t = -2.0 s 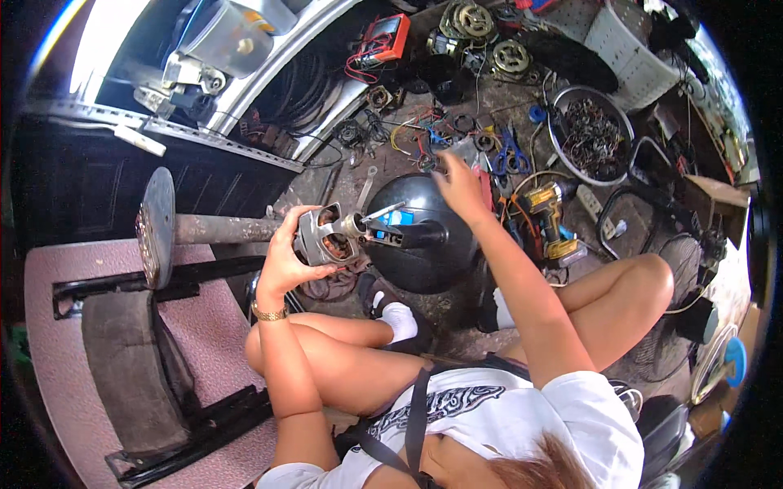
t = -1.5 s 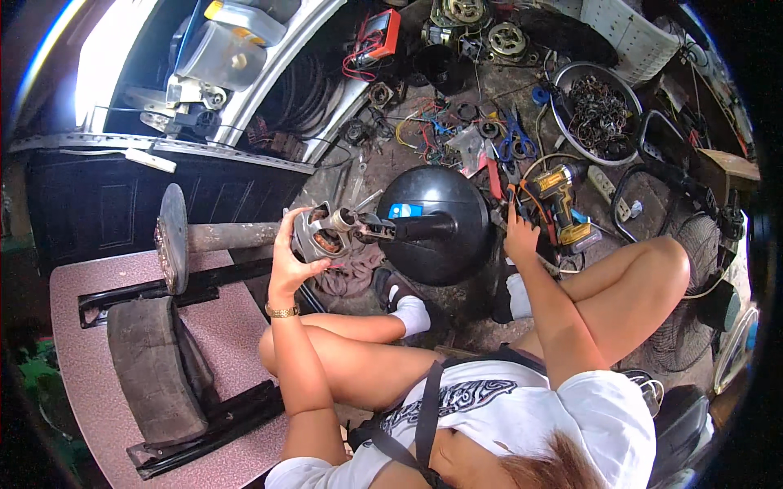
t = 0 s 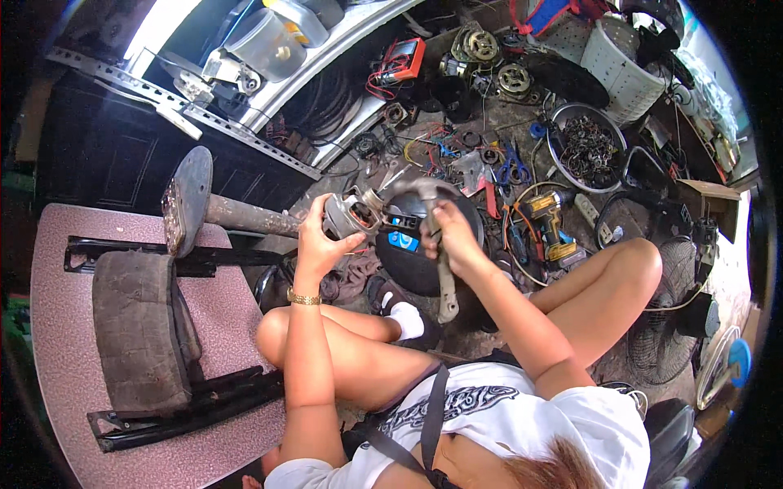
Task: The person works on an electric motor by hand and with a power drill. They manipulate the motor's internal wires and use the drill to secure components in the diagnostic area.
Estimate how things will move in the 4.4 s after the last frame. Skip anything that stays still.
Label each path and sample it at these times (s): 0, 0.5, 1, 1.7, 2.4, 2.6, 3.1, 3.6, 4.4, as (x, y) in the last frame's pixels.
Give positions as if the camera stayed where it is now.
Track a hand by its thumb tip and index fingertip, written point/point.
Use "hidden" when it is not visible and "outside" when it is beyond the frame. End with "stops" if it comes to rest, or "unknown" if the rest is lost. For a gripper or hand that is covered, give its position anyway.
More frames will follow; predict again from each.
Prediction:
claw hammer: (439, 244) (482, 220) hidden hidden hidden hidden hidden hidden hidden
right hand: (438, 205)/(431, 205) (483, 193)/(484, 190) (474, 187)/(477, 168) (417, 175)/(426, 181) (419, 181)/(424, 180) (421, 183)/(420, 177) (426, 181)/(436, 182) (423, 180)/(431, 181) (413, 191)/(416, 186)

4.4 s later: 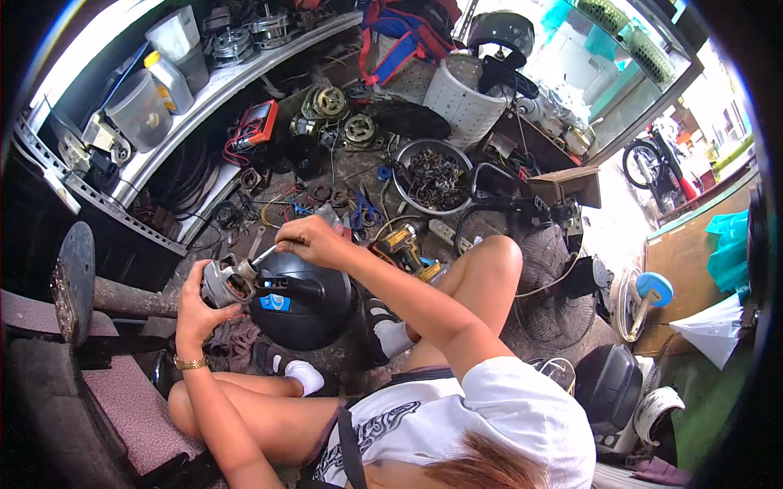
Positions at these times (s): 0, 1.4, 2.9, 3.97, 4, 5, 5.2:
dark motor with cream plastic gearbox: hidden hidden hidden hidden hidden (280, 164) (319, 154)
left hand: (241, 306)/(214, 264) (239, 304)/(212, 260) (133, 282)/(134, 269) (154, 271)/(141, 261) (151, 269)/(138, 261) (178, 249)/(167, 229) (218, 247)/(206, 224)
right hand: (278, 248)/(280, 243) (284, 198)/(289, 151) (403, 261)/(414, 233) (299, 238)/(290, 228) (291, 237)/(280, 228) (298, 143)/(290, 139) (338, 127)/(325, 123)

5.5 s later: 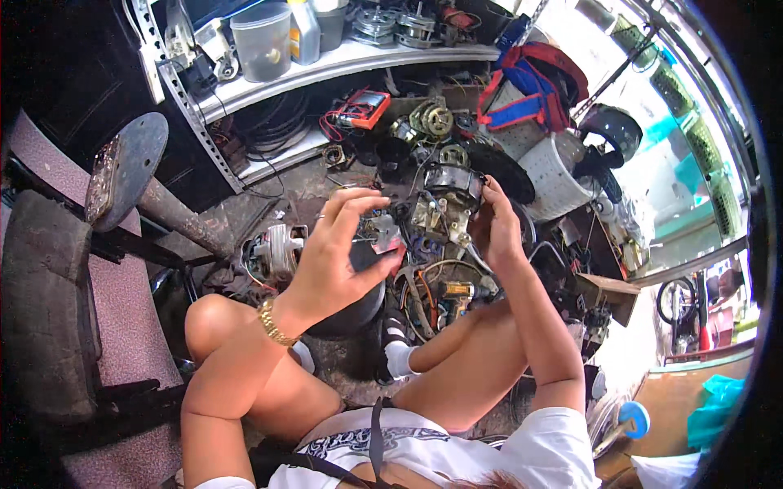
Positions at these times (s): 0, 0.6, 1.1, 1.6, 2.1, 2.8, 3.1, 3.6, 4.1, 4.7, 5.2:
silver fan motor with long shaft: (281, 251) (281, 251) (281, 251) (281, 251) (281, 251) (281, 251) (281, 251) (281, 251) (281, 251) (281, 251) (312, 277)
dark motor with cream plastic gearbox: (448, 198) (449, 235) (443, 251) (439, 245) (435, 253) (451, 233) (453, 223) (447, 209) (518, 178) (511, 213) hidden
left hand: (392, 255)/(384, 203) (435, 262)/(433, 225) (436, 258)/(445, 245) (385, 203)/(397, 203) (404, 246)/(411, 237) (374, 217)/(378, 221) (386, 219)/(381, 228) (387, 227)/(389, 228) (397, 301)/(395, 266) (280, 285)/(279, 205) (292, 272)/(277, 238)
right hand: (484, 186)/(473, 169) (479, 215)/(461, 204) (463, 218)/(443, 219) (465, 215)/(439, 216) (461, 220)/(439, 217) (483, 206)/(455, 201) (472, 206)/(441, 202) (473, 207)/(443, 202) (532, 184)/(520, 179) (507, 212)/(515, 208) (434, 310)/(441, 298)

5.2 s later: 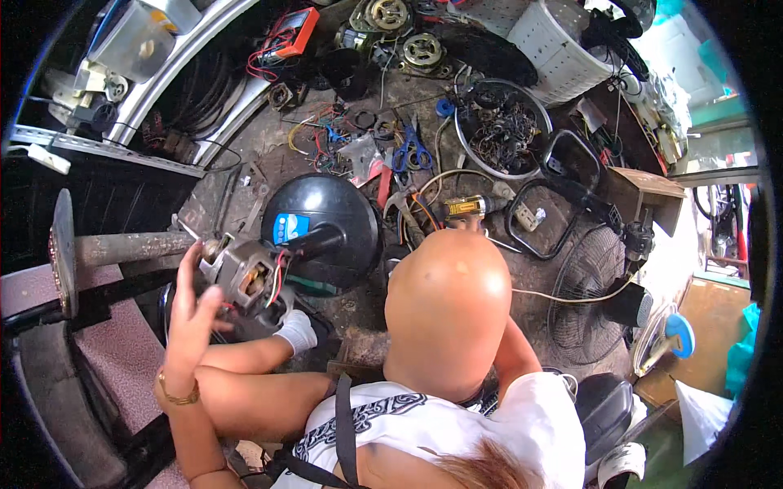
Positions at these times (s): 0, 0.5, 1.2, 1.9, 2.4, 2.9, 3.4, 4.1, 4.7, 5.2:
silver fan motor with long shaft: (245, 274) (237, 268) (243, 238) (233, 253) (232, 255) (231, 258) (231, 259) (234, 262) (231, 276) (231, 276)
yellow and black cordless drill: (466, 211) (521, 212) (719, 228) (350, 301) (355, 305) (355, 309) (359, 308) (374, 306) (378, 317) (416, 301)
left hand: (214, 283)/(198, 244) (238, 280)/(212, 224) (233, 241)/(220, 207) (230, 238)/(237, 213) (233, 237)/(239, 216) (235, 243)/(241, 221) (242, 246)/(246, 217) (234, 239)/(230, 216) (264, 240)/(261, 224) (286, 179)/(288, 128)
right hand: (442, 236)/(446, 220) (460, 234)/(464, 216) (724, 206)/(719, 159) (361, 284)/(354, 259) (363, 289)/(356, 262) (365, 284)/(354, 262) (369, 280)/(359, 259) (399, 279)/(376, 262) (403, 289)/(380, 270) (448, 273)/(422, 249)

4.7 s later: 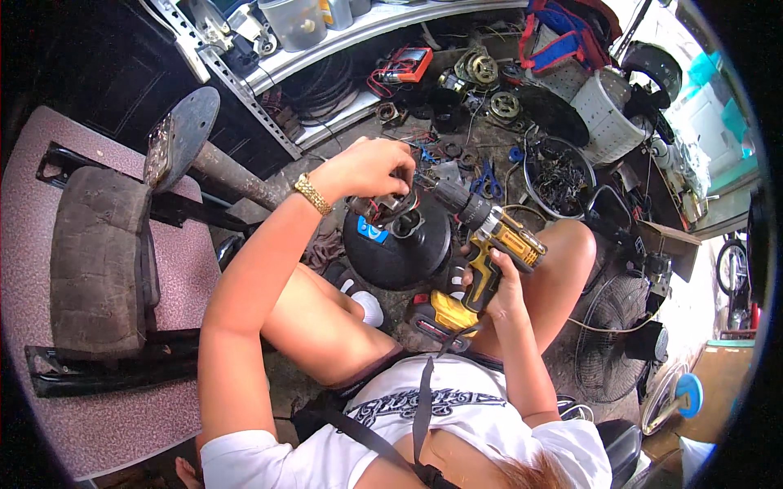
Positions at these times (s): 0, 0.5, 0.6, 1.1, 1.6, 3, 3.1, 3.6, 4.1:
silver fan motor with long shaft: (384, 198) (384, 198) (384, 198) (380, 191) (380, 188) (382, 183) (382, 183) (387, 167) (391, 153)
yellow and black cordless drill: (482, 259) (510, 252) (511, 256) (462, 273) (463, 272) (513, 252) (517, 252) (516, 256) (468, 266)
left hand: (403, 188)/(402, 177) (428, 153)/(435, 121) (410, 166)/(423, 121) (380, 226)/(373, 159) (383, 218)/(372, 158) (379, 214)/(377, 211) (382, 216)/(382, 216) (424, 155)/(429, 135) (395, 140)/(392, 126)
right hand: (496, 251)/(476, 240) (528, 243)/(508, 231) (527, 250)/(508, 235) (460, 281)/(455, 264) (460, 281)/(453, 265) (525, 256)/(505, 239) (530, 255)/(511, 237) (528, 253)/(514, 240) (473, 263)/(460, 248)

